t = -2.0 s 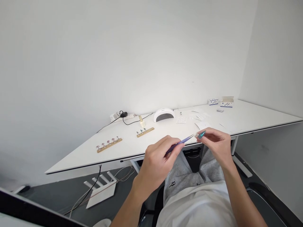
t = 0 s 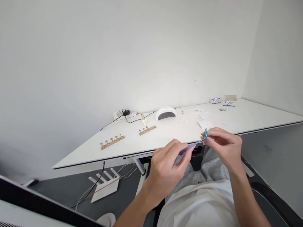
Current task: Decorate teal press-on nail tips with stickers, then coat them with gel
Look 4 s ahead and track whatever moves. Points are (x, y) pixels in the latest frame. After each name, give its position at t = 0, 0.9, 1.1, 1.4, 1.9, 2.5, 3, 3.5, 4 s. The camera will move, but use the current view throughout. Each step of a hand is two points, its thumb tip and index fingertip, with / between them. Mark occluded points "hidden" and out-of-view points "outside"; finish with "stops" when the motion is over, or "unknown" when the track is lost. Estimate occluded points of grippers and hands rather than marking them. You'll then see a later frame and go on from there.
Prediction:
purple tweezers: (183, 151) (182, 147) (182, 147) (182, 148) (182, 148) (193, 158) (190, 163) (194, 163) (195, 162)
left hand: (189, 147)/(192, 151) (187, 145)/(191, 141) (187, 145)/(191, 144) (187, 146)/(190, 147) (187, 145)/(191, 147) (195, 153)/(197, 156) (194, 153)/(198, 158) (196, 156)/(200, 160) (199, 162)/(200, 165)

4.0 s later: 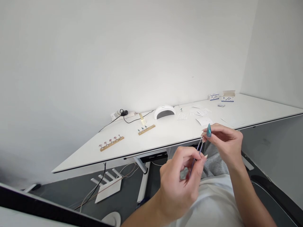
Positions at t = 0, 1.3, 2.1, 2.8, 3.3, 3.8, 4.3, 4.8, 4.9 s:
left hand: (199, 159)/(200, 162) (205, 156)/(200, 159) stops

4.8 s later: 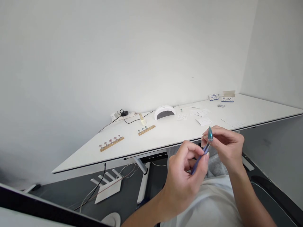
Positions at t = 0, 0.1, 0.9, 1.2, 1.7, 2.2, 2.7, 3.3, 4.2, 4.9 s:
purple tweezers: (198, 160) (198, 160) (144, 136) (139, 148) (139, 151) (143, 152) (142, 150) (134, 149) (153, 128) (166, 133)
teal nail tip on a small stand: (210, 134) (210, 134) (196, 138) (189, 145) (188, 145) (186, 146) (186, 146) (185, 149) (178, 156) (175, 165)
left hand: (205, 155)/(201, 160) (205, 155)/(201, 159) (146, 132)/(147, 130) (141, 144)/(131, 147) (138, 140)/(130, 146) (143, 136)/(138, 147) (141, 135)/(135, 145) (134, 134)/(131, 143) (155, 123)/(158, 121) (170, 132)/(177, 123)
right hand: (205, 137)/(205, 138) (205, 137)/(206, 138) (194, 143)/(195, 147) (188, 151)/(188, 152) (187, 150)/(185, 151) (187, 151)/(185, 154) (183, 154)/(183, 154) (183, 154)/(183, 157) (176, 161)/(177, 168) (176, 172)/(176, 175)

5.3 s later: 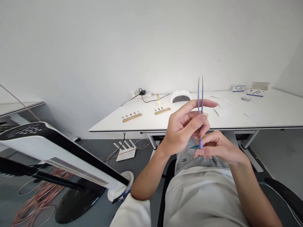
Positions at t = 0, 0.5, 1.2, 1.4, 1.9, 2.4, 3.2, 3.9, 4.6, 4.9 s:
purple tweezers: (200, 112) (205, 115) (207, 118) (207, 118) (205, 117) (207, 118) (183, 106) (183, 112) (193, 123) (185, 120)
teal nail tip on a small stand: (196, 148) (196, 151) (198, 154) (198, 155) (200, 157) (203, 148) (207, 133) (213, 129) stops
left hand: (207, 115)/(216, 106) (212, 117)/(221, 110) (216, 117)/(222, 111) (216, 117)/(222, 111) (214, 114)/(219, 109) (217, 116)/(222, 111) (189, 101)/(192, 96) (195, 113)/(196, 113) (211, 127)/(216, 124) (200, 122)/(204, 118)
right hand: (196, 154)/(196, 157) (197, 158)/(200, 163) (198, 159)/(216, 161) (198, 159)/(214, 162) (200, 159)/(208, 167) unknown

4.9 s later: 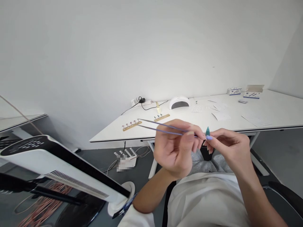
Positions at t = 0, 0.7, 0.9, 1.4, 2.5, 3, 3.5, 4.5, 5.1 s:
purple tweezers: (176, 131) (175, 127) (174, 128) (176, 129) (174, 136) (157, 123) (144, 116) (140, 114) (130, 113)
teal nail tip on a small stand: (208, 132) hidden hidden hidden hidden (203, 129) (196, 120) stops
left hand: (190, 132)/(192, 128) (188, 127)/(189, 125) (188, 130)/(189, 127) (191, 130)/(194, 128) (185, 138)/(190, 134) (171, 122)/(166, 122) (158, 112)/(152, 112) (154, 111)/(149, 111) (148, 109)/(147, 110)
right hand: (206, 138)/(207, 141) (207, 136)/(207, 138) (207, 137)/(207, 139) (208, 138)/(207, 140) (211, 142)/(209, 141) (198, 133)/(196, 133) (194, 120)/(195, 121) stops

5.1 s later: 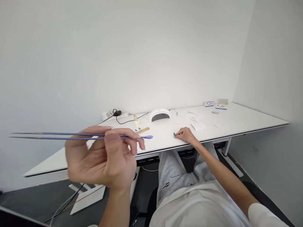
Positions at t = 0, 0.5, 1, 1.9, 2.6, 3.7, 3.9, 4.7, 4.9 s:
purple tweezers: (94, 136) (93, 136) (91, 137) (140, 130) (182, 150) (183, 153) stops
white sheet of small dark nail stickers: (222, 125) (222, 125) (222, 125) (210, 121) (200, 124) (203, 124) stops
right hand: (175, 134)/(175, 133) (197, 123)/(198, 121) (224, 124)/(228, 123) (211, 121)/(211, 117) (199, 129)/(197, 127) (199, 131)/(201, 128) stops

